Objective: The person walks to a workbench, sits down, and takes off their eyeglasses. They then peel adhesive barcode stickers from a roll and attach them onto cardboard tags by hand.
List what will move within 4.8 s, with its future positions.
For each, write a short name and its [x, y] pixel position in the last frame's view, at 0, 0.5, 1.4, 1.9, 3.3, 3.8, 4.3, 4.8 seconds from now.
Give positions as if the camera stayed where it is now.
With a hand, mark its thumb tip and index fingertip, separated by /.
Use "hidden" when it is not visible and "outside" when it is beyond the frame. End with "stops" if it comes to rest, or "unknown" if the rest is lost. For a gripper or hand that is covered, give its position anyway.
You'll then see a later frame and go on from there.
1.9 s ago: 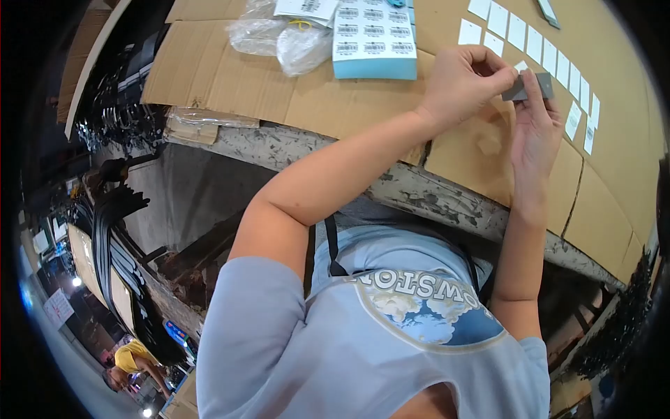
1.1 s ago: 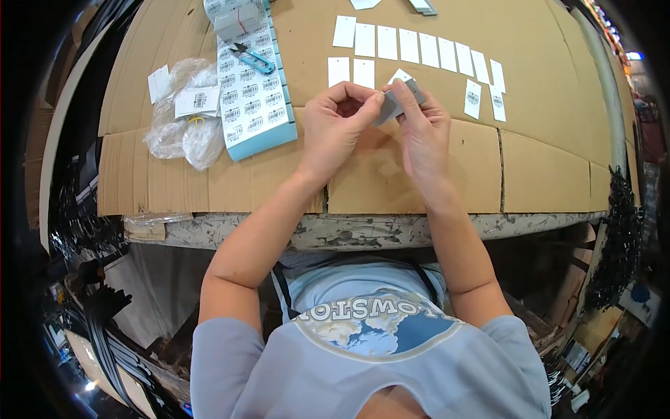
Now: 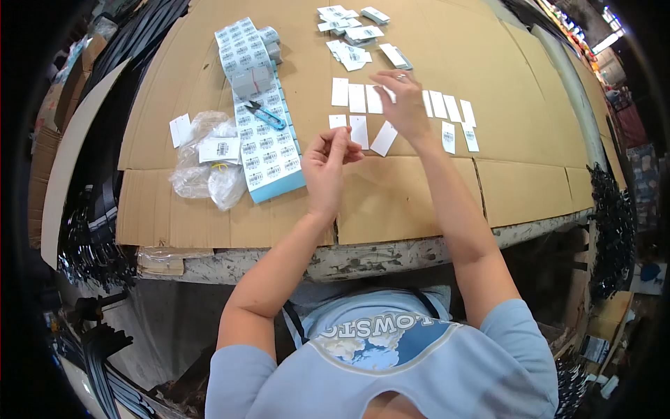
grey and white barcode tag: [448, 137] [448, 137] [436, 134] [377, 157] [360, 129] [354, 132] [352, 129] [347, 130]
left hand: [343, 132]/[351, 132] [366, 138]/[370, 142] [372, 137]/[374, 133] [365, 146]/[378, 153] [357, 134]/[360, 133] [353, 134]/[356, 135] [352, 131]/[356, 129] [345, 131]/[352, 128]
right hand: [381, 87]/[376, 74] [457, 145]/[467, 138] [442, 121]/[447, 117] [391, 137]/[396, 132] [373, 141]/[363, 118] [367, 148]/[360, 120] [362, 148]/[362, 117] [356, 149]/[353, 117]

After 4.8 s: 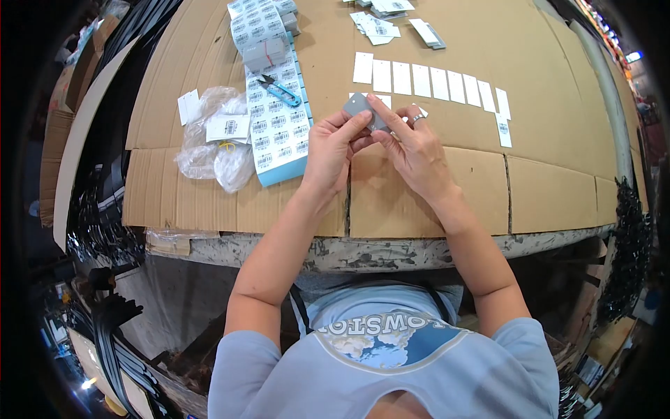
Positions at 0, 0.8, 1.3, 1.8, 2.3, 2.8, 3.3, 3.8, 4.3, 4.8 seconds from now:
grey and white barcode tag: [366, 113] [381, 116] [382, 118] [379, 117] [382, 118] [382, 119] [384, 118] [393, 130] [393, 132] [393, 137]
left hand: [364, 114]/[373, 111] [376, 115]/[382, 113] [379, 116]/[385, 119] [379, 115]/[384, 119] [380, 117]/[385, 117] [381, 118]/[386, 118] [381, 118]/[381, 115] [383, 120]/[385, 119] [387, 127]/[387, 124] [388, 126]/[389, 127]
right hand: [376, 135]/[374, 99] [408, 111]/[396, 120] [403, 114]/[393, 121] [393, 124]/[396, 122] [404, 114]/[396, 118] [399, 121]/[397, 124] [407, 114]/[398, 120] [408, 122]/[414, 124] [410, 124]/[413, 125] [401, 125]/[402, 128]

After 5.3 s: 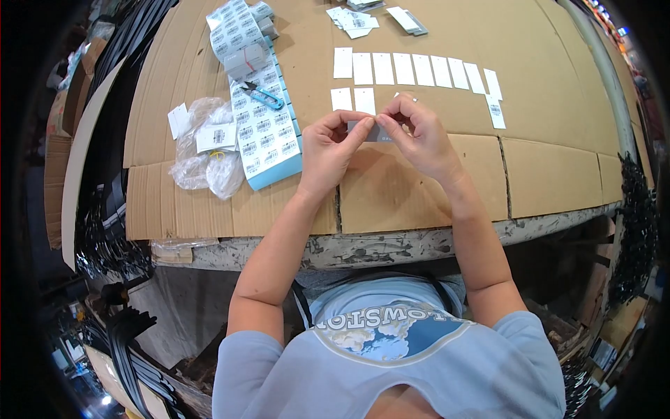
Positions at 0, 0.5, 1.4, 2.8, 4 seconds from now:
grey and white barcode tag: [375, 131] [370, 122] [370, 123] [369, 113] [402, 17]
left hand: [367, 121]/[369, 121] [361, 114]/[362, 112] [355, 115]/[364, 110] [340, 103]/[365, 110] [373, 121]/[381, 121]
right hand: [380, 120]/[386, 121] [388, 104]/[383, 112] [385, 117]/[388, 117] [397, 109]/[385, 91] [402, 40]/[419, 29]

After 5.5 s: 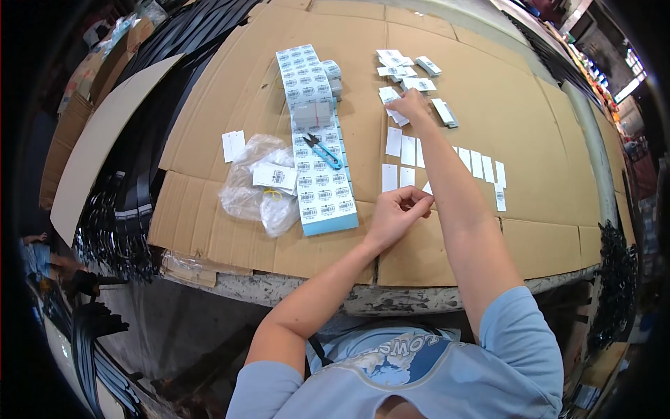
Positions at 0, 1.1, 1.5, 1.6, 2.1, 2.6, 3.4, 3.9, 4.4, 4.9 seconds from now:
bunch of barcode tags: [394, 105] [372, 104] [405, 85] [403, 102] [386, 98] [375, 105] [388, 95] [377, 93] [371, 97] [371, 97]
right hand: [386, 107]/[401, 99] [383, 109]/[381, 104] [402, 95]/[399, 87] [405, 99]/[402, 92] [395, 97]/[393, 90] [388, 110]/[376, 99] [391, 93]/[387, 82] [382, 93]/[372, 74] [392, 72]/[404, 64] [389, 77]/[410, 71]

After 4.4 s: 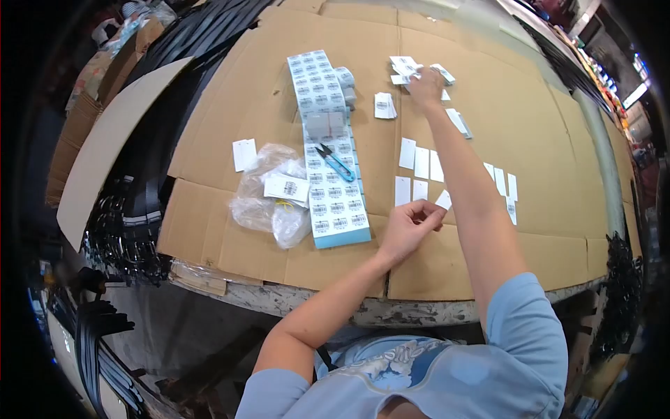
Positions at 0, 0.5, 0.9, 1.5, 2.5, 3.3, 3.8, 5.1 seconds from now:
white barcode tag: hidden hidden [415, 75] [476, 186] [487, 227] [477, 232] [475, 234] [485, 214]
right hand: [406, 81]/[418, 72] [403, 85]/[424, 80] [409, 76]/[422, 77] [491, 172]/[485, 162] [497, 213]/[492, 206] [486, 217]/[480, 211] [482, 220]/[476, 213] [499, 204]/[496, 194]

